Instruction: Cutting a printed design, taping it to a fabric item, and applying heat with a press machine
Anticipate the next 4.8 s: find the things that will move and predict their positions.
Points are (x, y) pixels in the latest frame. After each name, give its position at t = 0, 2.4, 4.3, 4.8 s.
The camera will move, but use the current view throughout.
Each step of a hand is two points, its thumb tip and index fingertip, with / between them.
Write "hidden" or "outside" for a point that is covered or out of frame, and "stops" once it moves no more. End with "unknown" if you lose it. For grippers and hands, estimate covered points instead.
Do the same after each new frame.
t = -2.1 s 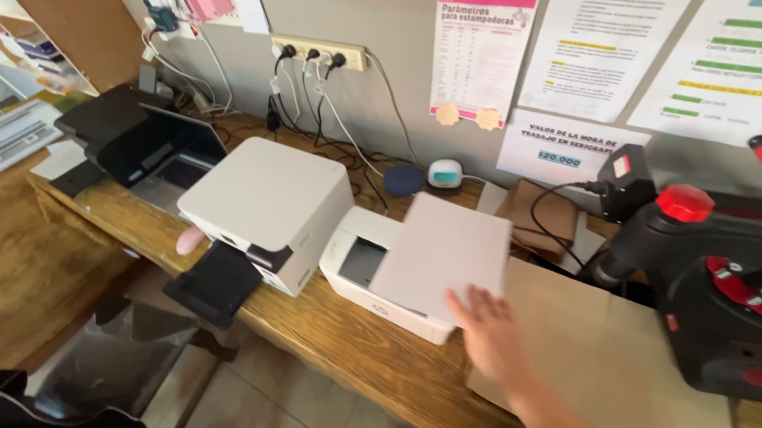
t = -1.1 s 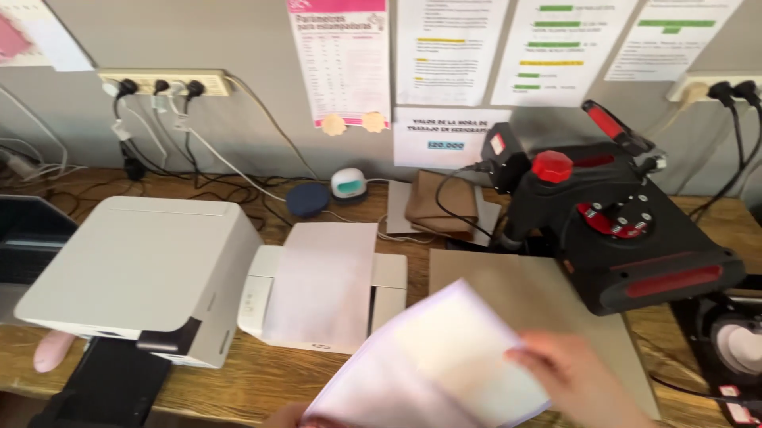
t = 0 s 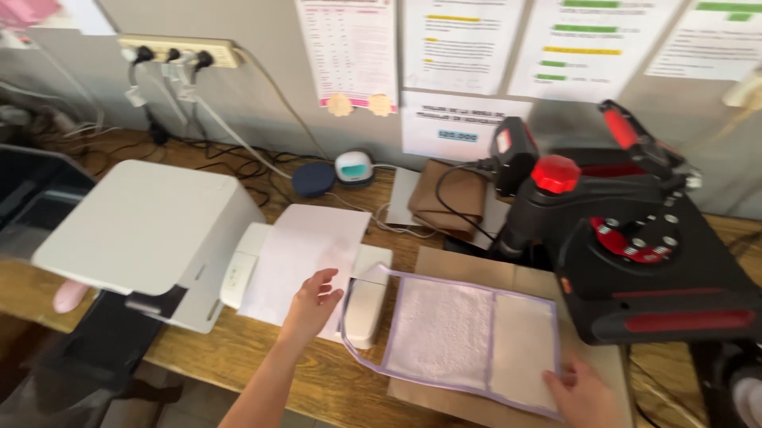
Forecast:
white fabric pouch with purple trim: (473, 341) (382, 297) (382, 297) (493, 364)
brown protective sheet: (449, 199) (361, 139) (415, 341) (337, 338)
left hand: (335, 293)/(335, 275) (312, 333)/(262, 280) (314, 323)/(314, 296) (241, 336)/(241, 310)
right hand: (546, 374)/(571, 354) (404, 125)/(386, 113) (536, 426)/(549, 412) (529, 418)/(541, 401)

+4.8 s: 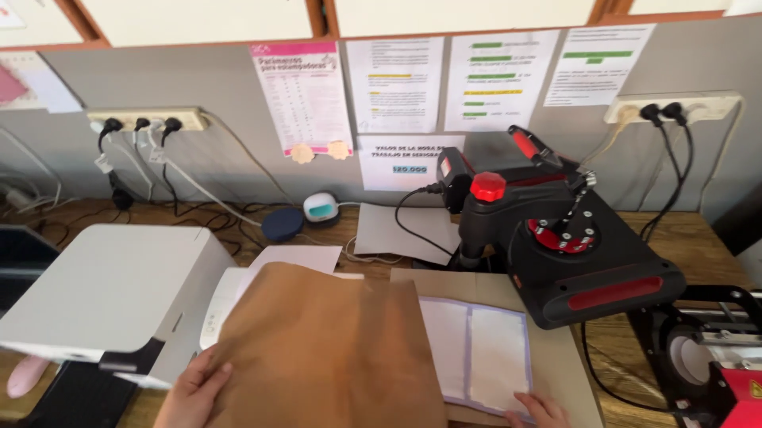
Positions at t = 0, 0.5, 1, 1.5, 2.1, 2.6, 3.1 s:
right hand: (509, 411)/(517, 392) (511, 404)/(518, 374) (560, 397)/(602, 401) (587, 394)/(596, 404) (597, 396)/(606, 406) (591, 396)/(604, 413) (535, 391)/(553, 389)

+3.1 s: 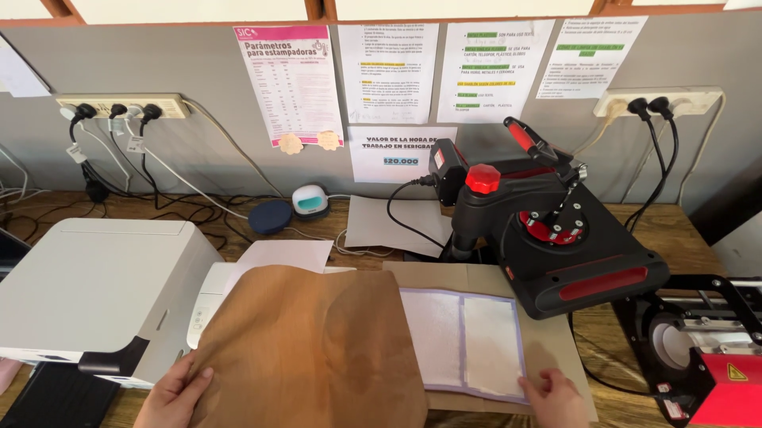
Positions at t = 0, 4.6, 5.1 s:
brown protective sheet: (310, 351) (463, 329) (460, 329)
left hand: (208, 371)/(206, 347) (378, 316)/(386, 276) (395, 343)/(398, 301)

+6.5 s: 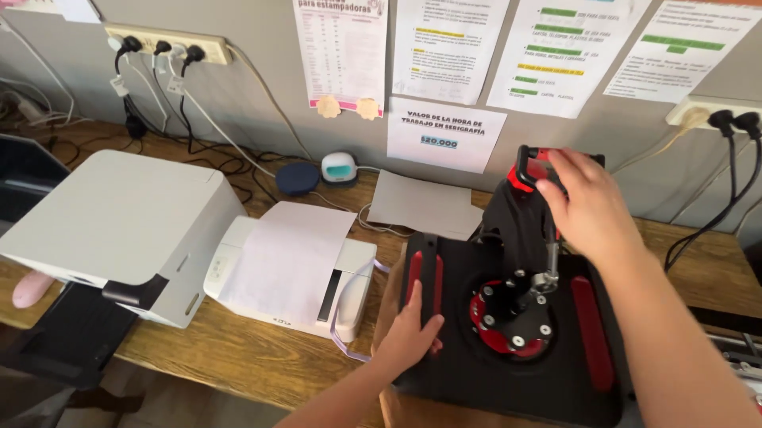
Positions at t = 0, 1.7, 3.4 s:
left hand: (437, 316)/(417, 283) (421, 315)/(410, 280) (423, 314)/(408, 278)
right hand: (543, 187)/(547, 161) (473, 413)/(496, 399) (567, 303)/(571, 281)

